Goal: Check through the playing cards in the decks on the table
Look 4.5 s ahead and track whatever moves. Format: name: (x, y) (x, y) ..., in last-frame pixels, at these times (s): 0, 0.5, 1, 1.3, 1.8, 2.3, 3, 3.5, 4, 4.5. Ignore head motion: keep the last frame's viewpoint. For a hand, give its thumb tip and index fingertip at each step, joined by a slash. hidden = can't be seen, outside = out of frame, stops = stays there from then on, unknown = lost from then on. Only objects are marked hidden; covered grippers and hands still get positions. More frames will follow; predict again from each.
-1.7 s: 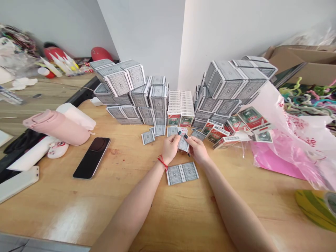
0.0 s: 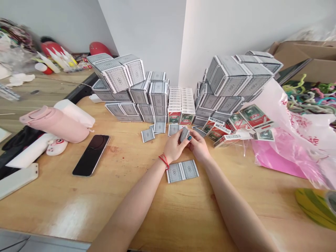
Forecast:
left hand: (190, 138)/(189, 130) (190, 139)/(190, 133) (191, 141)/(189, 132) (189, 139)/(190, 138) (184, 136)/(181, 144) (183, 134)/(181, 144) (183, 135)/(178, 145) (181, 135)/(181, 137) (181, 135)/(181, 135) (180, 134)/(179, 138)
right hand: (188, 136)/(186, 130) (187, 136)/(186, 131) (188, 139)/(187, 132) (189, 134)/(186, 132) (189, 134)/(192, 139) (184, 135)/(184, 142) (184, 136)/(186, 144) (183, 138)/(185, 142) stops

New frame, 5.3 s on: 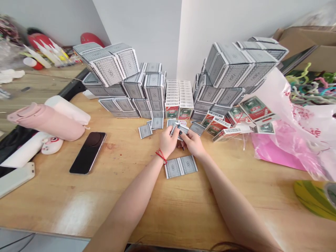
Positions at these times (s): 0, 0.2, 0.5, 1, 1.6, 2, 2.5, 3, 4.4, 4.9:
left hand: (179, 129)/(175, 137) (179, 128)/(175, 137) (178, 128)/(175, 137) (179, 128)/(174, 138) (179, 128)/(177, 137) (179, 128)/(177, 137) (180, 128)/(177, 137) (178, 128)/(178, 130) (178, 128)/(179, 131) (178, 129)/(180, 126)

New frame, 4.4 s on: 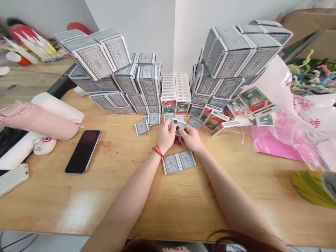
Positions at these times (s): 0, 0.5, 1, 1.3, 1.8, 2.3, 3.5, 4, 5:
folded grey-backed playing cards: (177, 127) (177, 127) (177, 126) (177, 125) (179, 124) (177, 135) stops
left hand: (175, 123)/(176, 126) (175, 124)/(177, 121) (167, 123)/(169, 116) (164, 123)/(163, 111) (164, 126)/(166, 118) (161, 125)/(165, 119) (172, 126)/(176, 118) (175, 128)/(178, 121) (174, 128)/(174, 122)
right hand: (177, 127)/(179, 133) (177, 128)/(179, 132) (179, 126)/(181, 132) (180, 127)/(181, 131) (183, 126)/(185, 122) (185, 128)/(182, 126) (186, 126)/(184, 123) (185, 127)/(182, 126) (185, 128)/(182, 126)

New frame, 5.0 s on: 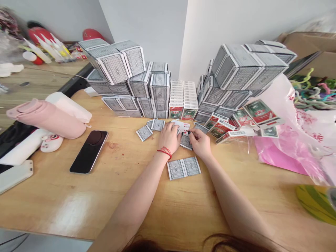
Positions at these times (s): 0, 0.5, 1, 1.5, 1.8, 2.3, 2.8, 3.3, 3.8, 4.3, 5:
folded grey-backed card square: (144, 133) (144, 133) (144, 133) (144, 133) (144, 133) (142, 133) (136, 133) stops
folded grey-backed card square: (158, 125) (158, 125) (158, 125) (158, 125) (158, 125) (152, 124) stops
folded grey-backed card square: hidden hidden (178, 129) (176, 127) (176, 126) (167, 128) (159, 129) stops
seven of diamonds card: (183, 127) (183, 127) (183, 127) (183, 127) (183, 127) (183, 127) (183, 127) (181, 128) (185, 127) (188, 131) (196, 124)
left hand: (180, 133)/(180, 128) (180, 138)/(181, 126) (179, 134)/(177, 123) (180, 131)/(174, 118) (178, 129)/(173, 116) (169, 132)/(170, 118) (182, 134)/(180, 125) (178, 130)/(178, 121) (178, 128)/(179, 126) (179, 127)/(179, 128) (185, 132)/(185, 127)
right hand: (190, 134)/(188, 132) (191, 134)/(188, 132) (190, 134)/(187, 132) (190, 133)/(187, 133) (191, 133)/(188, 132) (190, 134)/(187, 133) (190, 134)/(187, 133) (190, 134)/(187, 133) (191, 132)/(190, 128) (190, 132)/(193, 128) (203, 125)/(205, 133)

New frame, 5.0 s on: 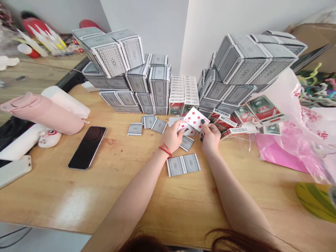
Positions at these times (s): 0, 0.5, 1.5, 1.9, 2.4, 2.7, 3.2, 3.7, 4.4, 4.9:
seven of diamonds card: (196, 120) (196, 121) (192, 120) (191, 120) (191, 120) (191, 121) (191, 120) (193, 120) (193, 116) (194, 129)
six of diamonds card: (186, 128) (181, 126) (179, 127) (179, 126) (180, 127) (179, 127) (179, 125) (177, 120) (184, 123) (187, 122)
left hand: (185, 129)/(185, 124) (177, 124)/(177, 121) (177, 124)/(177, 124) (175, 123)/(175, 124) (178, 125)/(178, 125) (178, 125)/(178, 126) (173, 122)/(174, 122) (167, 120)/(168, 119) (173, 121)/(173, 120) (178, 123)/(178, 122)
right hand: (204, 122)/(205, 129) (203, 122)/(204, 129) (195, 124)/(196, 131) (195, 125)/(195, 131) (192, 127)/(194, 133) (192, 128)/(194, 133) (192, 127)/(195, 134) (193, 126)/(195, 134) (193, 127)/(194, 130) (190, 131)/(191, 131)

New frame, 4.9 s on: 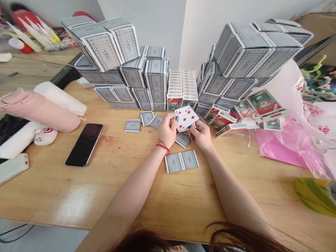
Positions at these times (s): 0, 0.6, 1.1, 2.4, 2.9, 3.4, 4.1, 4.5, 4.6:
seven of diamonds card: (192, 125) (191, 123) (189, 118) (187, 118) (186, 119) (187, 121) stops
right hand: (189, 127)/(189, 128) (187, 125)/(190, 129) (188, 124)/(189, 129) (190, 122)/(191, 116) (190, 123)/(191, 127) (191, 121)/(190, 117) (190, 121)/(189, 125) stops

